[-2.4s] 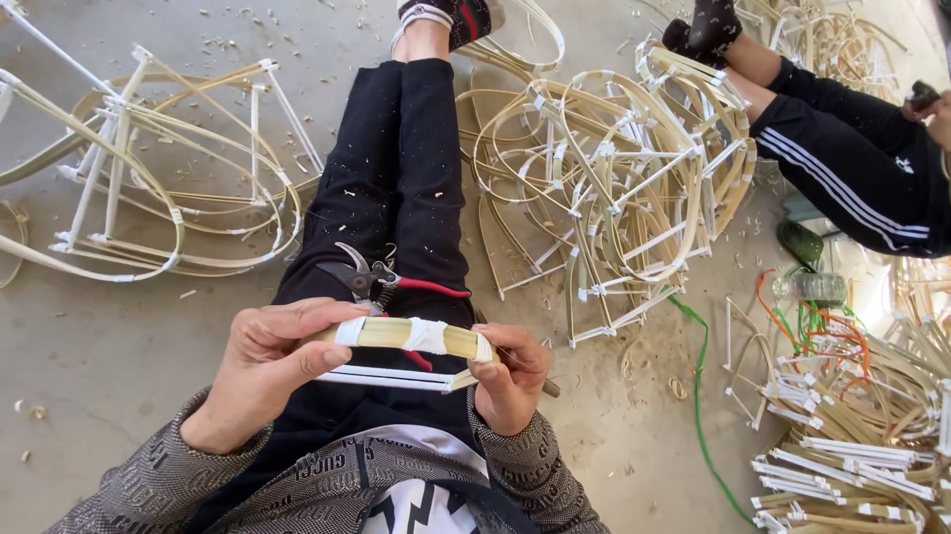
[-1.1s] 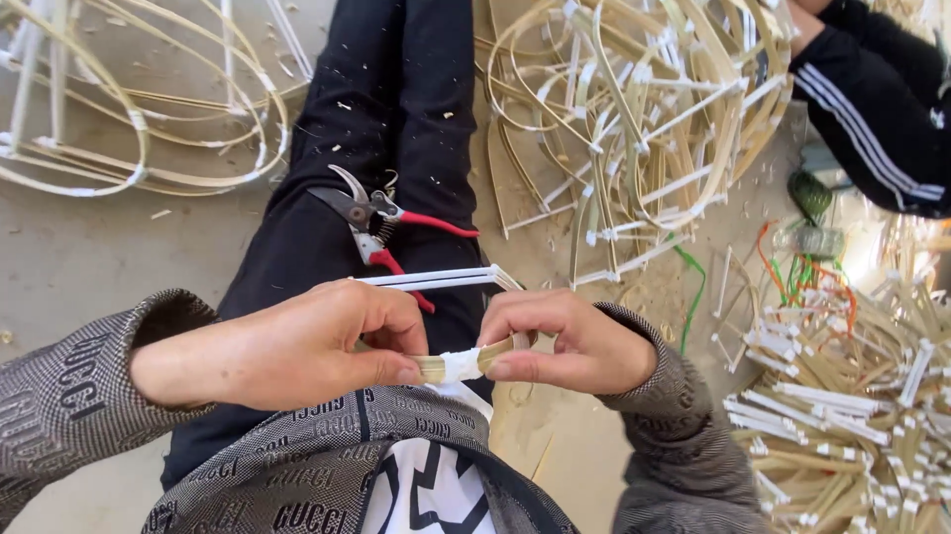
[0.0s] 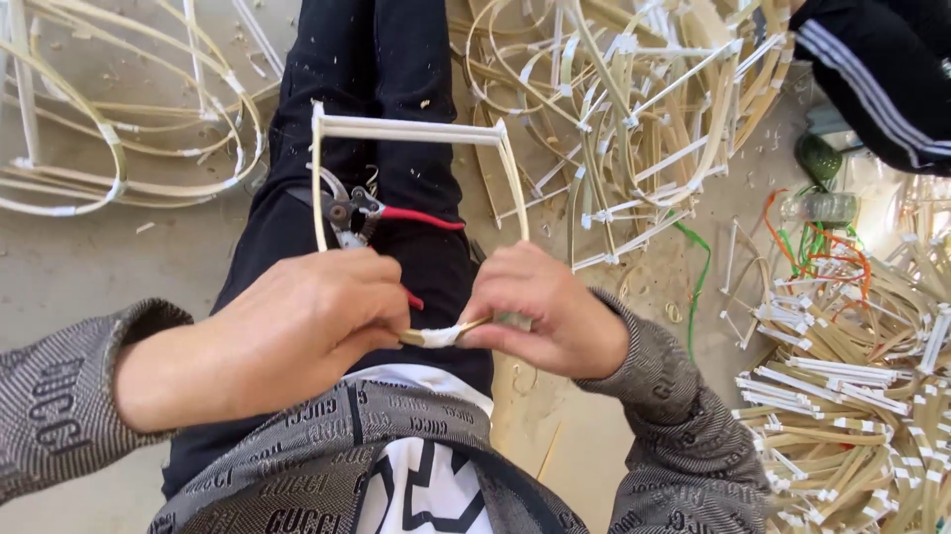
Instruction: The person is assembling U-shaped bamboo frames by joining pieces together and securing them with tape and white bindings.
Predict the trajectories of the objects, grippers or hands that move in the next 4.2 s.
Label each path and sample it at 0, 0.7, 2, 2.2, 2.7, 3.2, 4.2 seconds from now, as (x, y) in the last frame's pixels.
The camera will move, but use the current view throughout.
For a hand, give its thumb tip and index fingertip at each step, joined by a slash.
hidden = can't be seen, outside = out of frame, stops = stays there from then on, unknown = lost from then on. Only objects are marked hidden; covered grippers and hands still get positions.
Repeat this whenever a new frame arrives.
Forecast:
red-handled pruning shears: (357, 215) (357, 215) (357, 215) (357, 215) (357, 215) (412, 209) (513, 252)
U-shaped bamboo frame with white crossbars: (149, 111) (83, 86) (422, 214) (409, 261) (260, 383) (248, 417) (269, 408)
left hand: (387, 347)/(390, 331) (183, 149)/(173, 127) (286, 388)/(315, 373) (275, 402)/(318, 357) (341, 233)/(366, 201) (308, 272)/(331, 245) (322, 271)/(341, 240)
right hand: (469, 348)/(477, 331) (550, 212)/(572, 155) (408, 209)/(392, 197) (401, 217)/(387, 206) (349, 304)/(343, 259) (420, 245)/(415, 177) (461, 270)/(470, 216)

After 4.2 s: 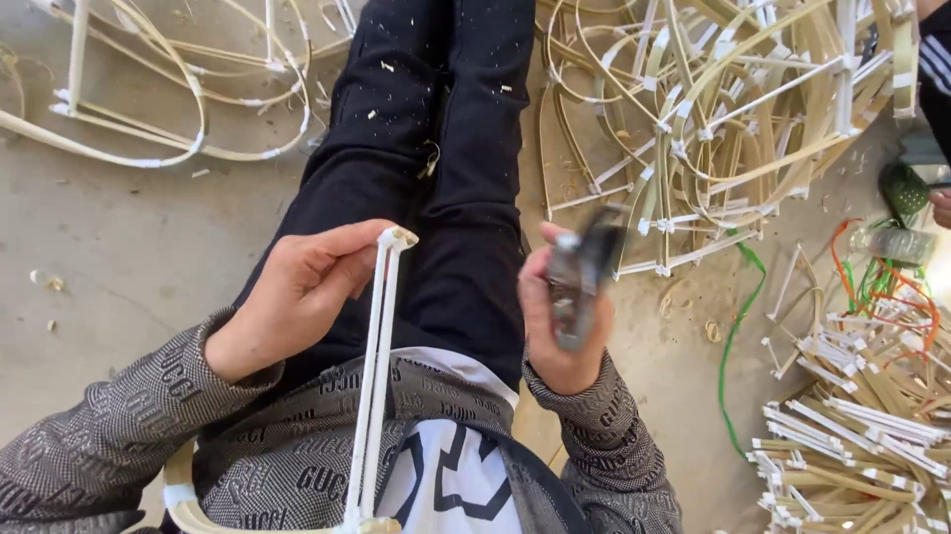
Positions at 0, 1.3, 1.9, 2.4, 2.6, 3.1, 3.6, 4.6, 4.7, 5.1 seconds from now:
red-handled pruning shears: (576, 282) (454, 299) (447, 280) (505, 222) (475, 221) (471, 211) (543, 273) (454, 304) (452, 300) (442, 245)
U-shaped bamboo frame with white crossbars: (312, 400) (339, 404) (352, 400) (455, 310) (437, 385) (390, 424) (322, 409) (338, 415) (338, 412) (206, 236)
left hand: (377, 262)/(400, 233) (394, 284)/(420, 260) (379, 284)/(410, 258) (313, 336)/(338, 232) (351, 491)/(433, 433) (474, 322)/(497, 304) (403, 276)/(425, 253) (397, 301)/(421, 281) (394, 299)/(418, 277) (236, 135)/(254, 101)
right hand: (515, 285)/(535, 233) (454, 325)/(469, 253) (449, 288)/(457, 260) (460, 283)/(451, 219) (438, 262)/(432, 218) (435, 243)/(431, 205) (512, 277)/(538, 223) (452, 311)/(453, 259) (449, 310)/(450, 269) (422, 299)/(457, 211)

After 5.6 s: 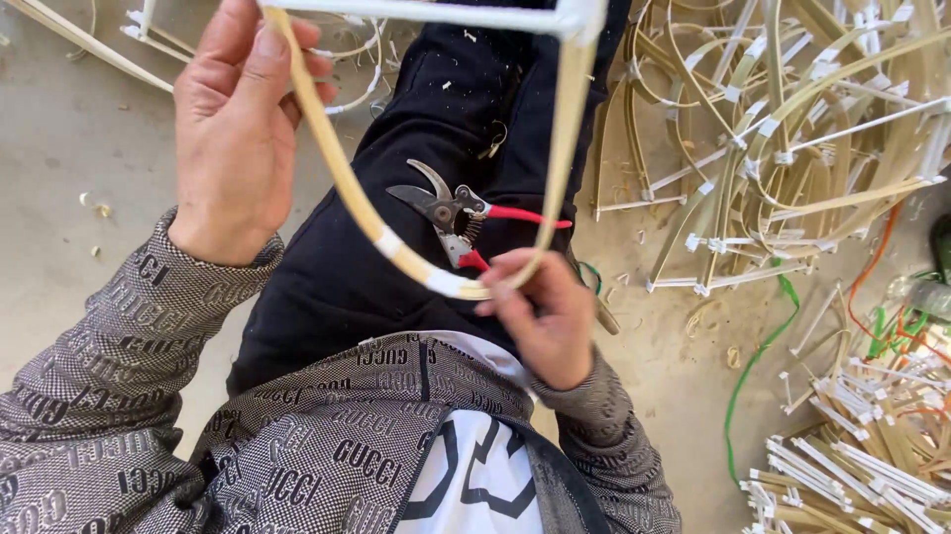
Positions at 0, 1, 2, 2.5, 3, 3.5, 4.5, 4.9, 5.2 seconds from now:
red-handled pruning shears: (458, 220) (458, 220) (458, 220) (458, 220) (458, 220) (458, 220) (571, 209) (550, 217) (557, 268)
U-shaped bamboo frame with white crossbars: (438, 133) (925, 169) stops
U-shaped bamboo frame with white crossbars: (134, 33) (222, 24) (559, 151) (522, 180) (400, 178) (381, 209) (406, 210) (397, 378) (382, 389)
left hand: (268, 30)/outside (334, 206)/(361, 155) (337, 301)/(375, 280) (393, 302)/(428, 300) (282, 20)/outside (322, 10)/outside (312, 147)/(328, 49) (492, 268)/(528, 228) (475, 259)/(513, 237)
right hand: (497, 299)/(502, 263) (460, 222)/(457, 194) (505, 160)/(492, 148) (485, 177)/(483, 172) (409, 320)/(427, 302) (370, 388)/(386, 339) (515, 270)/(522, 198) (484, 267)/(502, 200) (514, 291)/(535, 231)

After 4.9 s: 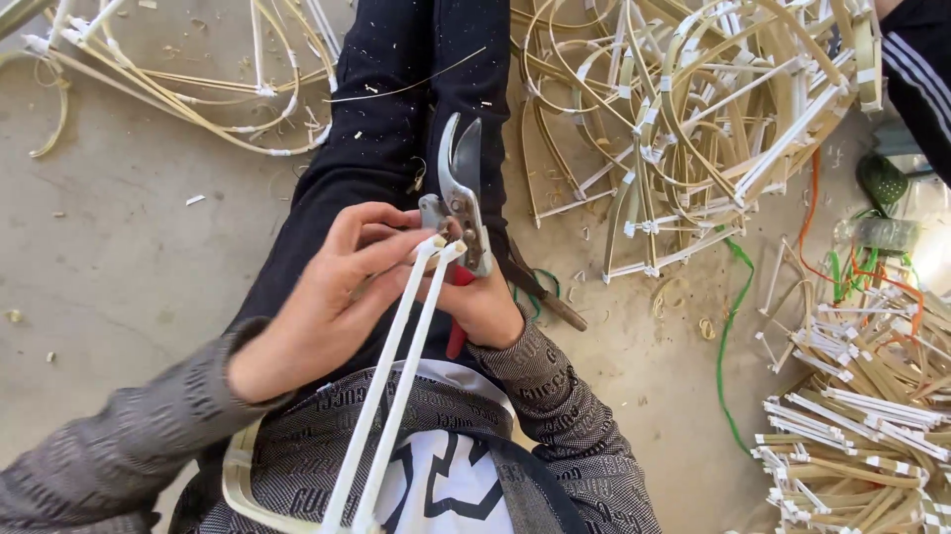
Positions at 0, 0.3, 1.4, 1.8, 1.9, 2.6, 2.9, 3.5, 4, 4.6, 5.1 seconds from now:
red-handled pruning shears: (461, 223) (482, 268) (430, 311) (427, 291) (430, 262) (378, 271) (378, 271) (381, 270) (477, 246) (545, 250) (444, 276)
U-shaped bamboo frame with white crossbars: (334, 408) (328, 425) (302, 441) (300, 424) (290, 426) (554, 74) (711, 78) stops
U-shaped bamboo frame with white crossbars: hidden hidden hidden hidden hidden (183, 101) (194, 86) (151, 272) (286, 386) (308, 404) (319, 403)
left hand: (409, 283)/(432, 238) (394, 278)/(425, 250) (359, 304)/(392, 276) (352, 294)/(381, 268) (344, 285)/(376, 260) (166, 121)/(123, 94) (125, 82)/(91, 64) (155, 180)/(189, 169) (322, 259)/(345, 234) (350, 281)/(370, 250) (348, 284)/(364, 256)
right hand: (411, 284)/(415, 218) (448, 299)/(455, 239) (437, 333)/(438, 255) (429, 301)/(430, 264) (428, 277)/(437, 254) (549, 207)/(554, 172) (507, 232)/(507, 196) (409, 309)/(403, 226) (460, 271)/(461, 219) (498, 256)/(524, 201) (461, 286)/(462, 222)

